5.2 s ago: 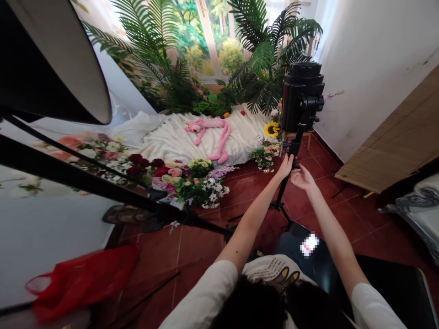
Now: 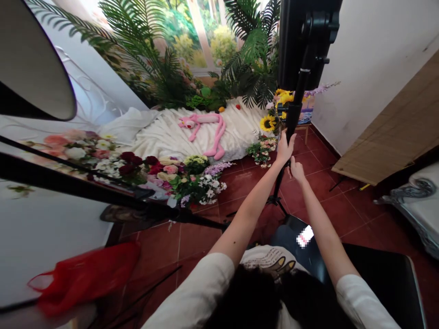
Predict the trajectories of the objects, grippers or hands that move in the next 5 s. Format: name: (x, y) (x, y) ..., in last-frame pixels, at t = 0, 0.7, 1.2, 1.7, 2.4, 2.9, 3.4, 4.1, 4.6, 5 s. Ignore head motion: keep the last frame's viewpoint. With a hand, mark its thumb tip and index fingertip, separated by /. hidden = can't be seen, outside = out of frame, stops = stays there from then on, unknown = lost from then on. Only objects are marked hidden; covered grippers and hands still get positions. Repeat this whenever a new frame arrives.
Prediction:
black light stand with round softbox: (99, 192) (99, 192) (99, 192) (84, 172) (89, 164) (97, 162) (107, 161) (101, 163) (91, 165) (83, 165)
black LED panel light on stand: (300, 90) (302, 91) (254, 152) stops
left hand: (295, 134)/(291, 128) (268, 195)/(269, 199) (196, 244)/(184, 246) (163, 220)/(170, 208) (177, 210)/(179, 204) (179, 208)/(183, 202) (179, 209)/(183, 202) (178, 209)/(182, 202) (176, 210)/(177, 204) (169, 207)/(180, 205)
right hand: (291, 157)/(288, 174) (293, 157)/(288, 173) (253, 176)/(252, 190) (182, 200)/(179, 203) (170, 199)/(181, 203) (175, 197)/(176, 208) (171, 197)/(184, 203) (180, 199)/(187, 203) unknown

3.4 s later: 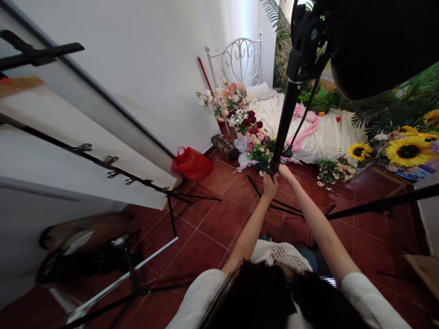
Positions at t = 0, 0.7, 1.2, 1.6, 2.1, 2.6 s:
black light stand with round softbox: (285, 122) (285, 122) (285, 121) (284, 119) (287, 113) (286, 112)
left hand: (275, 173)/(274, 169) (276, 173)/(274, 169) (275, 173)/(273, 168) (273, 168)/(274, 171) (276, 159)/(278, 160) (276, 156)/(279, 157)

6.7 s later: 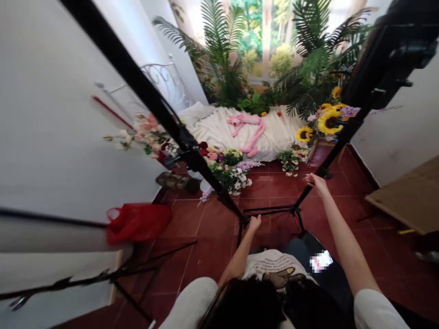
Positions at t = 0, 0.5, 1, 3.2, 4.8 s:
left hand: (255, 213)/(248, 213) (327, 154)/(332, 157) (330, 157)/(332, 162) stops
right hand: (310, 173)/(308, 175) (332, 179)/(329, 180) (332, 170)/(328, 175) (327, 171)/(331, 173) (338, 122)/(343, 117)

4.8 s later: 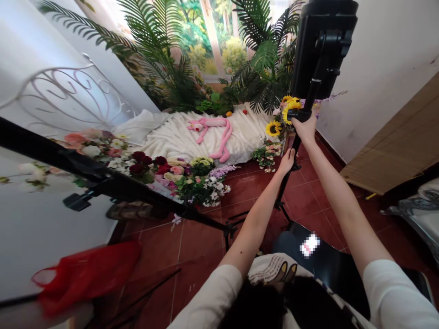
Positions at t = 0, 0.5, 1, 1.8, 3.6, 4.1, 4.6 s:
black LED panel light on stand: (312, 93) (301, 131) (302, 128) (302, 129) (302, 128) (302, 127) (301, 132)
left hand: (295, 148)/(299, 155) (283, 149)/(295, 152) (288, 151)/(294, 151) stops
right hand: (293, 114)/(297, 108) (286, 145)/(292, 137) (286, 143)/(293, 138) (298, 162)/(299, 164) (294, 168)/(295, 166) (291, 167)/(294, 172) (291, 166)/(294, 173)

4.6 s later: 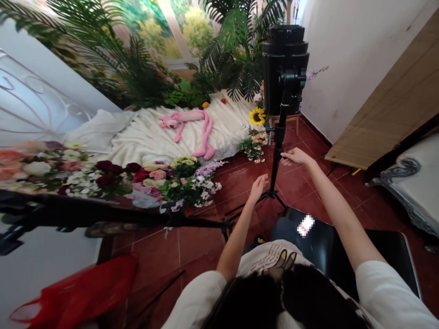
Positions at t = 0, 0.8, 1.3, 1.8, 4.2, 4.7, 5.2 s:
black light stand with round softbox: (34, 208) outside outside outside outside outside hidden
right hand: (278, 155)/(282, 161) (244, 177)/(247, 180) (151, 201)/(173, 204) (166, 208)/(174, 208) (163, 206)/(175, 207) (178, 203)/(176, 202) outside

